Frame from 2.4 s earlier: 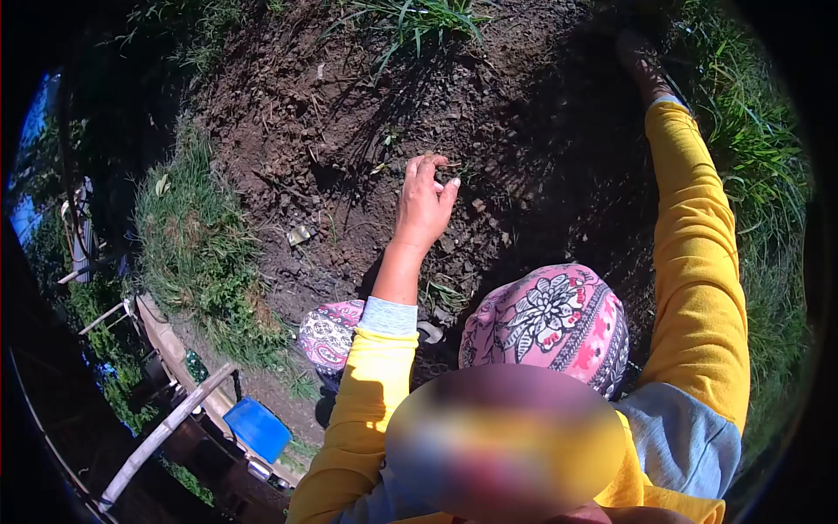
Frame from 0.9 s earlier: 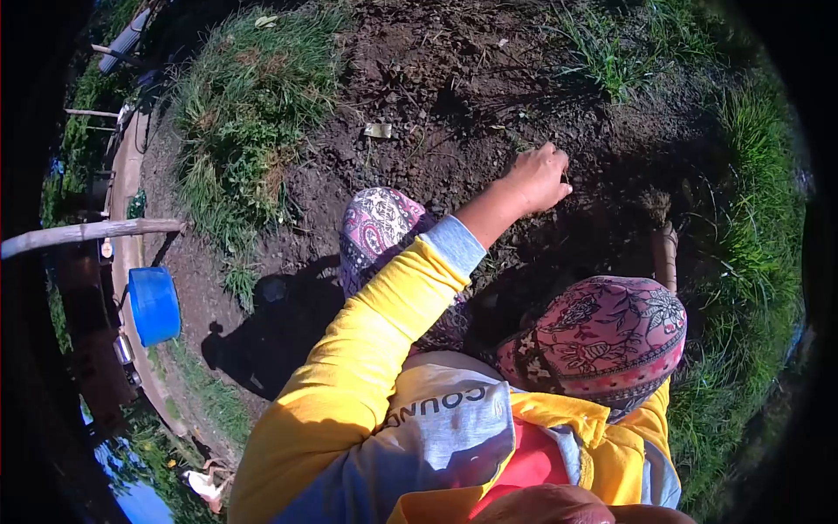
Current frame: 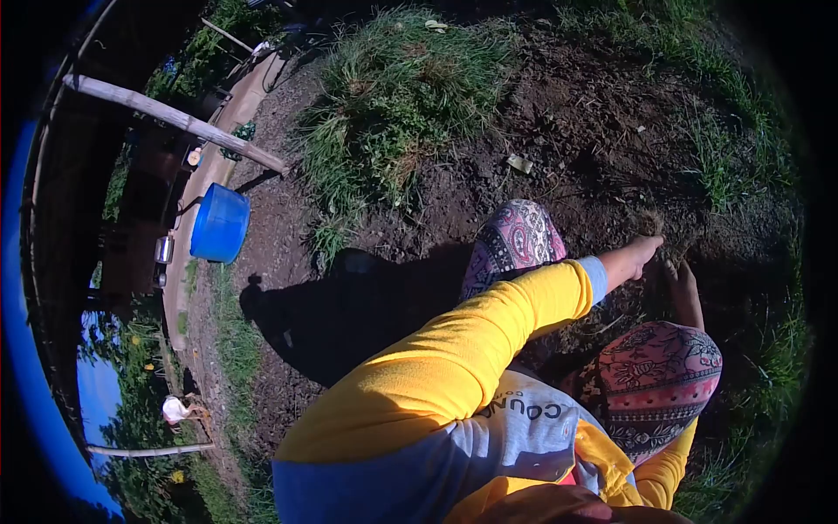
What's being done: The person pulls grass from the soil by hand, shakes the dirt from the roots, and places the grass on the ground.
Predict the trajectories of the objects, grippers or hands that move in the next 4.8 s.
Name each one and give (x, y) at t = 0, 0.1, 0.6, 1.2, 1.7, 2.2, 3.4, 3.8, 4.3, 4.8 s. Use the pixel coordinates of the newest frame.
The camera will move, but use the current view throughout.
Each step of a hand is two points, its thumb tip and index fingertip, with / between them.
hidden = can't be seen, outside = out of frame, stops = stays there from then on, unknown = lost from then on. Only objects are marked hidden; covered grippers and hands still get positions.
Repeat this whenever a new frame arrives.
left hand: (663, 237)/(657, 245) (669, 246)/(663, 254) (658, 241)/(650, 243) (521, 103)/(497, 87) (568, 188)/(565, 174) (566, 197)/(562, 191) (583, 199)/(577, 193) (582, 198)/(576, 191) (575, 200)/(571, 194) (575, 204)/(568, 197)
right hand: (668, 262)/(670, 256) (673, 257)/(667, 259) (688, 264)/(673, 262) (686, 292)/(678, 290) (772, 260)/(764, 255) (770, 217)/(763, 212) (772, 207)/(770, 210) (765, 201)/(764, 206) (759, 184)/(754, 179) (745, 175)/(740, 171)

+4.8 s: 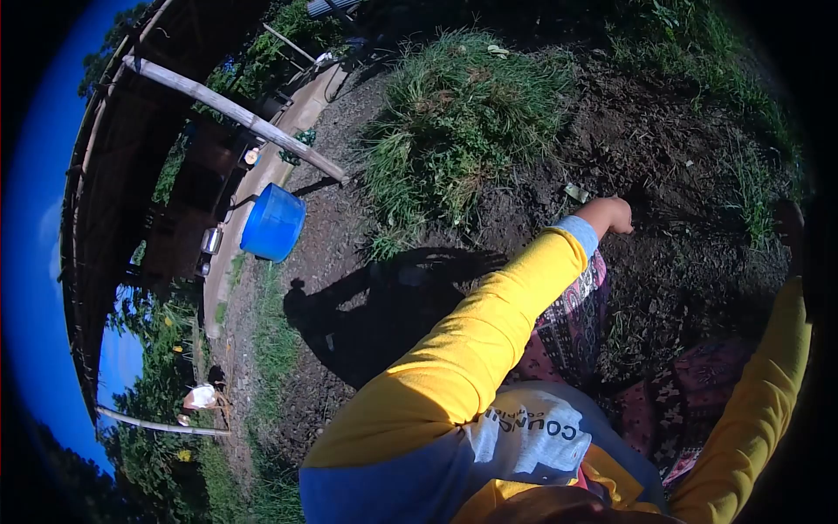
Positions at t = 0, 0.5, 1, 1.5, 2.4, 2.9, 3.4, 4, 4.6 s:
right hand: (779, 207)/(776, 203) (783, 196)/(775, 202) (785, 202)/(779, 191) (778, 189)/(773, 183) unknown

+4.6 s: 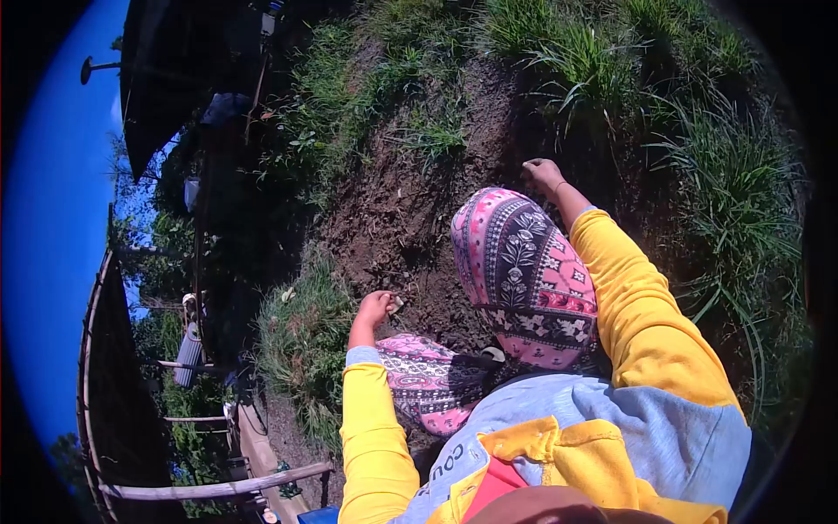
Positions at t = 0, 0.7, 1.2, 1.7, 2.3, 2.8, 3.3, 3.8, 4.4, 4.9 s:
left hand: (387, 294)/(392, 294) (392, 233)/(390, 229) (435, 201)/(434, 197) (460, 162)/(463, 160) (440, 196)/(440, 193) (448, 187)/(446, 182) (432, 186)/(431, 180) (475, 187)/(475, 182) (473, 200)/(472, 195) (474, 200)/(473, 198)
right hand: (522, 162)/(521, 164) (555, 196)/(553, 201) (582, 220)/(586, 225) (659, 255)/(662, 247) (735, 306)/(738, 297) (678, 291)/(680, 274) (696, 263)/(701, 253) (674, 266)/(678, 266) (703, 249)/(705, 234) (705, 222)/(705, 204)

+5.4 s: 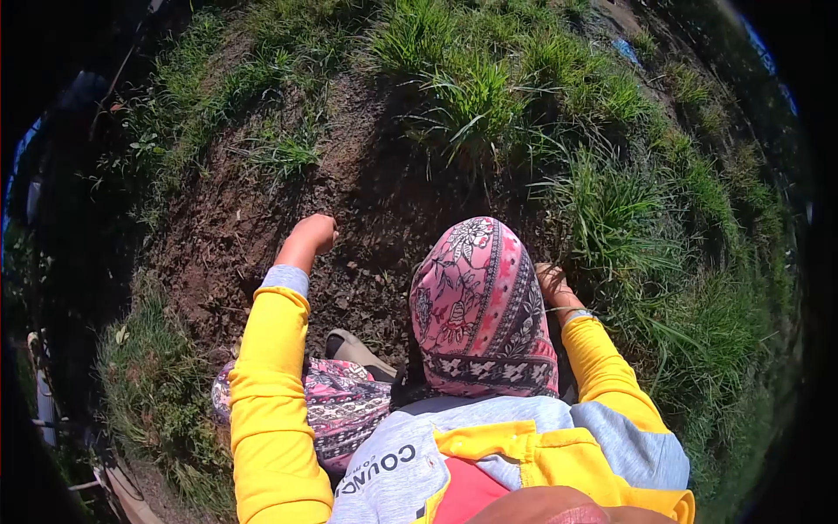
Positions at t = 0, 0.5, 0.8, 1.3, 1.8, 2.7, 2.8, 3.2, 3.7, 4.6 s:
left hand: (336, 234)/(329, 233) (331, 212)/(329, 207) (333, 211)/(333, 207) (313, 204)/(311, 201) (460, 194)/(456, 194) (471, 194)/(467, 197) (470, 191)/(466, 193) (461, 194)/(459, 194) (449, 199)/(448, 199) (447, 200)/(441, 203)
right hand: (534, 267)/(536, 267) (550, 332)/(552, 329) (556, 316)/(557, 317) (544, 260)/(545, 257) (601, 230)/(601, 222) (589, 289)/(591, 283) (581, 316)/(584, 308) (576, 376)/(583, 366) (594, 360)/(601, 354) (589, 422)/(596, 418)

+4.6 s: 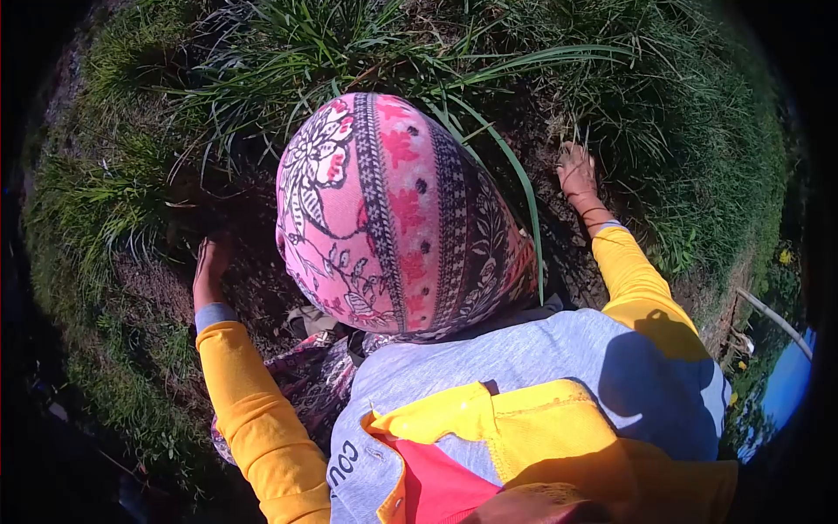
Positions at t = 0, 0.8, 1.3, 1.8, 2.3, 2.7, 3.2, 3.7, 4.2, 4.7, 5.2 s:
left hand: (228, 236)/(233, 237) (230, 247)/(232, 244) (236, 245)/(236, 242) (233, 271)/(237, 268) (220, 257)/(221, 252) (209, 234)/(213, 239) (194, 266)/(200, 263) (181, 249)/(182, 250) (176, 261)/(179, 256) (168, 275)/(167, 265) (173, 278)/(170, 268)
right hand: (561, 168)/(563, 156) (563, 103)/(562, 90) (566, 98)/(570, 103) (560, 100)/(565, 103) (558, 100)/(563, 99) (527, 92)/(524, 85) (511, 67)/(514, 64) (487, 87)/(488, 94) (492, 82)/(493, 78) (505, 82)/(511, 80) (471, 111)/(478, 113)

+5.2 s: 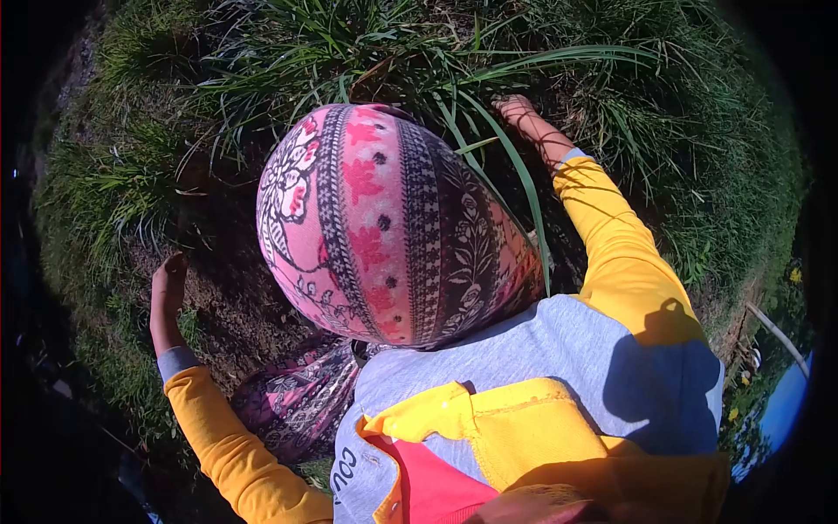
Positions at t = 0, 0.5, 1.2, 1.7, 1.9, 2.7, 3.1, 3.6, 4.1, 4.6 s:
small bunch of green weeds: hidden (543, 105) (519, 129) hidden hidden hidden hidden hidden (237, 157) (204, 237)
left hand: (182, 265)/(180, 255) (178, 271)/(178, 262) (183, 268)/(182, 259) (185, 268)/(183, 258) (183, 266)/(181, 255) (190, 252)/(192, 253) (201, 254)/(202, 257) (201, 253)/(203, 251) (198, 255)/(191, 241) (220, 251)/(219, 243)
right hand: (492, 106)/(499, 108) (538, 81)/(527, 81) (516, 133)/(525, 142) (510, 173)/(516, 174) (521, 183)/(527, 183) (417, 35)/(425, 32) (464, 24)/(472, 22) (444, 51)/(449, 49) (248, 156)/(250, 145) (208, 246)/(209, 235)

